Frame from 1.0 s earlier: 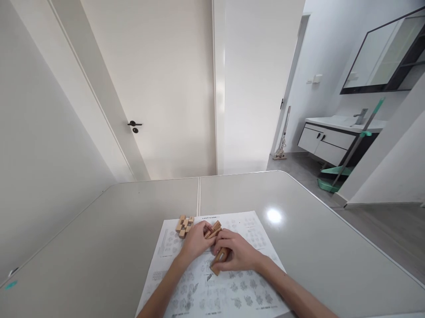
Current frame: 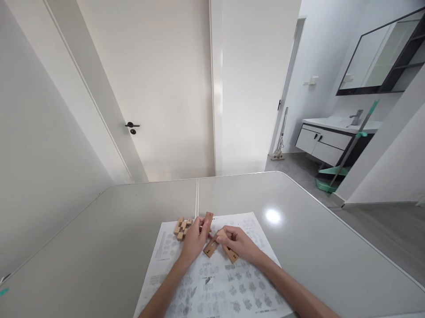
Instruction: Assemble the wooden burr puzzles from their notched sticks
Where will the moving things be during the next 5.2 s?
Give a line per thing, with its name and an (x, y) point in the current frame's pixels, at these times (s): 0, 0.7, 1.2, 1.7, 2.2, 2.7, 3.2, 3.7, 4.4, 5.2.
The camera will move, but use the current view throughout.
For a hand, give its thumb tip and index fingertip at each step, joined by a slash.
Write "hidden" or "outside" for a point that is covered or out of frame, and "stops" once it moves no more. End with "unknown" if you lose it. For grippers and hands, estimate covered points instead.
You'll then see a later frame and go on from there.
flat brown wooden piece with closed slot: (229, 250) (234, 221) (229, 225) (225, 224) (226, 222) (228, 218) (238, 212) (237, 212) (236, 212) (225, 218)
flat brown notched wooden piece: (207, 222) (217, 226) (220, 231) (216, 231) (218, 229) (220, 227) (218, 229) (216, 229) (219, 227) hidden
flat brown notched wooden piece: (212, 246) (220, 251) (220, 251) (220, 251) (220, 251) (220, 251) (220, 251) (220, 251) (223, 243) (219, 227)
left hand: (210, 221)/(209, 228) (218, 225)/(221, 235) (221, 229)/(223, 237) (222, 231)/(222, 239) (216, 225)/(220, 228) (218, 225)/(222, 230) (215, 228)/(214, 234) (213, 231)/(213, 230) (224, 243)/(221, 250) (217, 228)/(218, 238)
right hand: (218, 237)/(228, 245) (236, 213)/(225, 210) (231, 216)/(219, 214) (224, 230)/(220, 212) (226, 226)/(221, 210) (229, 222)/(225, 207) (237, 216)/(236, 202) (237, 217)/(235, 202) (237, 217)/(234, 203) (233, 217)/(219, 212)

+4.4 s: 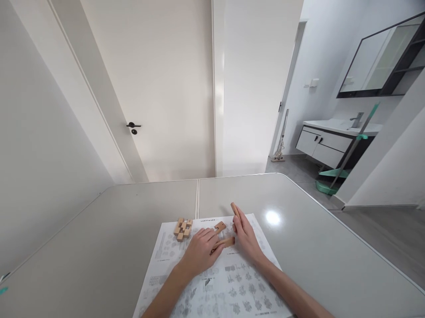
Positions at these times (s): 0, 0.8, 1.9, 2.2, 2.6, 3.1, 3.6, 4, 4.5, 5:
flat brown wooden piece with closed slot: (236, 213) (225, 220) (226, 221) (224, 223) (222, 224) (218, 227) (216, 225) (216, 225) (215, 227) (202, 216)
flat brown notched wooden piece: (223, 244) (219, 228) (219, 229) (218, 228) (217, 229) (219, 228) (220, 225) (220, 225) (219, 225) (202, 215)
left hand: (224, 244)/(221, 251) (217, 229)/(218, 240) (216, 230)/(216, 241) (216, 230)/(215, 241) (217, 231)/(216, 242) (218, 230)/(216, 241) (218, 231)/(217, 243) (218, 231)/(217, 242) (218, 230)/(216, 242) (200, 217)/(204, 228)
right hand: (237, 219)/(234, 204) (233, 219)/(219, 213) (226, 227)/(219, 214) (225, 229)/(218, 215) (223, 233)/(216, 217) (223, 235)/(214, 219) (224, 235)/(213, 220) (224, 236)/(213, 220) (224, 236)/(213, 220) (220, 240)/(213, 227)

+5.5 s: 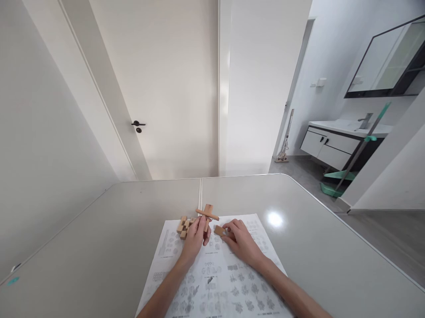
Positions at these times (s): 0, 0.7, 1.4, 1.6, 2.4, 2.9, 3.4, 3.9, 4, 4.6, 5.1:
flat brown wooden piece with closed slot: (207, 215) (209, 216) (210, 217) (212, 217) (214, 221) (213, 221) (222, 224) (222, 225) (222, 226) (224, 224) (238, 211)
flat brown notched wooden piece: (220, 231) (228, 221) (231, 219) (230, 218) (225, 222) (222, 221) (221, 221) (219, 223) (219, 223) (222, 222) (238, 211)
flat brown notched wooden piece: (207, 215) (210, 217) (210, 218) (211, 220) (216, 227) (215, 227) (221, 228) (221, 225) (221, 226) (224, 225) (238, 211)
left hand: (206, 215)/(210, 224) (209, 217)/(211, 228) (210, 218)/(211, 229) (210, 220)/(212, 229) (216, 223)/(217, 234) (215, 224)/(212, 236) (220, 227)/(223, 237) (220, 231)/(220, 242) (219, 231)/(219, 243) (213, 221)/(216, 238) (214, 220)/(216, 238)
right hand: (225, 235)/(223, 232) (230, 220)/(228, 228) (234, 217)/(229, 223) (233, 218)/(228, 220) (230, 223)/(220, 220) (231, 222)/(222, 220) (228, 224)/(224, 228) (227, 226)/(224, 229) (227, 227)/(223, 231) (225, 231)/(223, 243) (237, 215)/(235, 218)

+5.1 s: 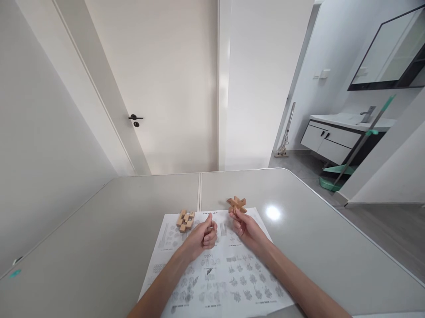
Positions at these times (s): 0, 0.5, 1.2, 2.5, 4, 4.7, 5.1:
flat brown wooden piece with closed slot: (236, 205) (246, 205) stops
flat brown notched wooden piece: (236, 205) (245, 205) stops
flat brown notched wooden piece: (236, 205) (247, 205) stops
light wooden burr puzzle: (185, 221) (185, 221) (187, 217) (197, 225) (214, 229) stops
left hand: (212, 214)/(215, 231) (217, 218)/(216, 233) (190, 203)/(190, 217) (210, 235)/(202, 224) (221, 245)/(216, 222) (227, 243)/(218, 220) (225, 241)/(217, 221)
right hand: (236, 209)/(234, 213) (242, 206)/(242, 209) (232, 212)/(231, 219) (225, 220)/(227, 227) (218, 237)/(222, 223) (222, 222)/(223, 225) (220, 225)/(222, 226)

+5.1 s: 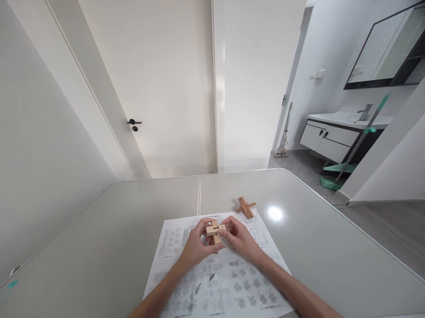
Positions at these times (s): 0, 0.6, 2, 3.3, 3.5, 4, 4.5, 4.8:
light wooden burr puzzle: (214, 232) (212, 233) (201, 223) (208, 231) (208, 231) (210, 236) stops
light wooden notched stick: (216, 229) (214, 229) (219, 220) (218, 221) (217, 223) (212, 233) stops
left hand: (225, 246)/(217, 225) (223, 246)/(216, 227) (212, 232)/(205, 218) (214, 240)/(210, 220) (216, 242)/(211, 221) (220, 248)/(217, 227) stops
right hand: (220, 229)/(222, 230) (220, 231)/(222, 233) (228, 221)/(226, 226) (226, 222)/(225, 225) (225, 224)/(224, 226) (219, 235)/(219, 233) stops

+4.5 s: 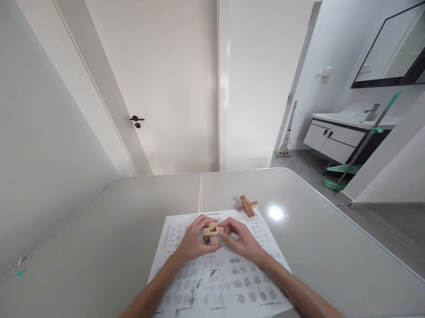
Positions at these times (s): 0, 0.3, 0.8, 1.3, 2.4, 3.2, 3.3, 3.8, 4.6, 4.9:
light wooden burr puzzle: (212, 232) (212, 233) (212, 233) (212, 233) (198, 214) (204, 217) (204, 217) (209, 223) (214, 225) (216, 227)
light wooden notched stick: (213, 238) (213, 238) (213, 238) (213, 238) (213, 238) (221, 217) (220, 217) (217, 225) stops
left hand: (221, 246)/(219, 224) (221, 246)/(220, 224) (221, 247)/(219, 223) (223, 247)/(218, 224) (208, 220)/(200, 206) (213, 226)/(205, 208) (213, 227)/(206, 209) (218, 232)/(213, 212) (222, 236)/(216, 215) (222, 239)/(218, 216)
right hand: (221, 232)/(219, 230) (221, 231)/(219, 231) (221, 230)/(220, 231) (222, 229)/(220, 228) (214, 250)/(207, 233) (227, 217)/(225, 219) (228, 216)/(227, 219) (227, 220)/(222, 224) (223, 225)/(215, 220) (223, 227)/(218, 221)

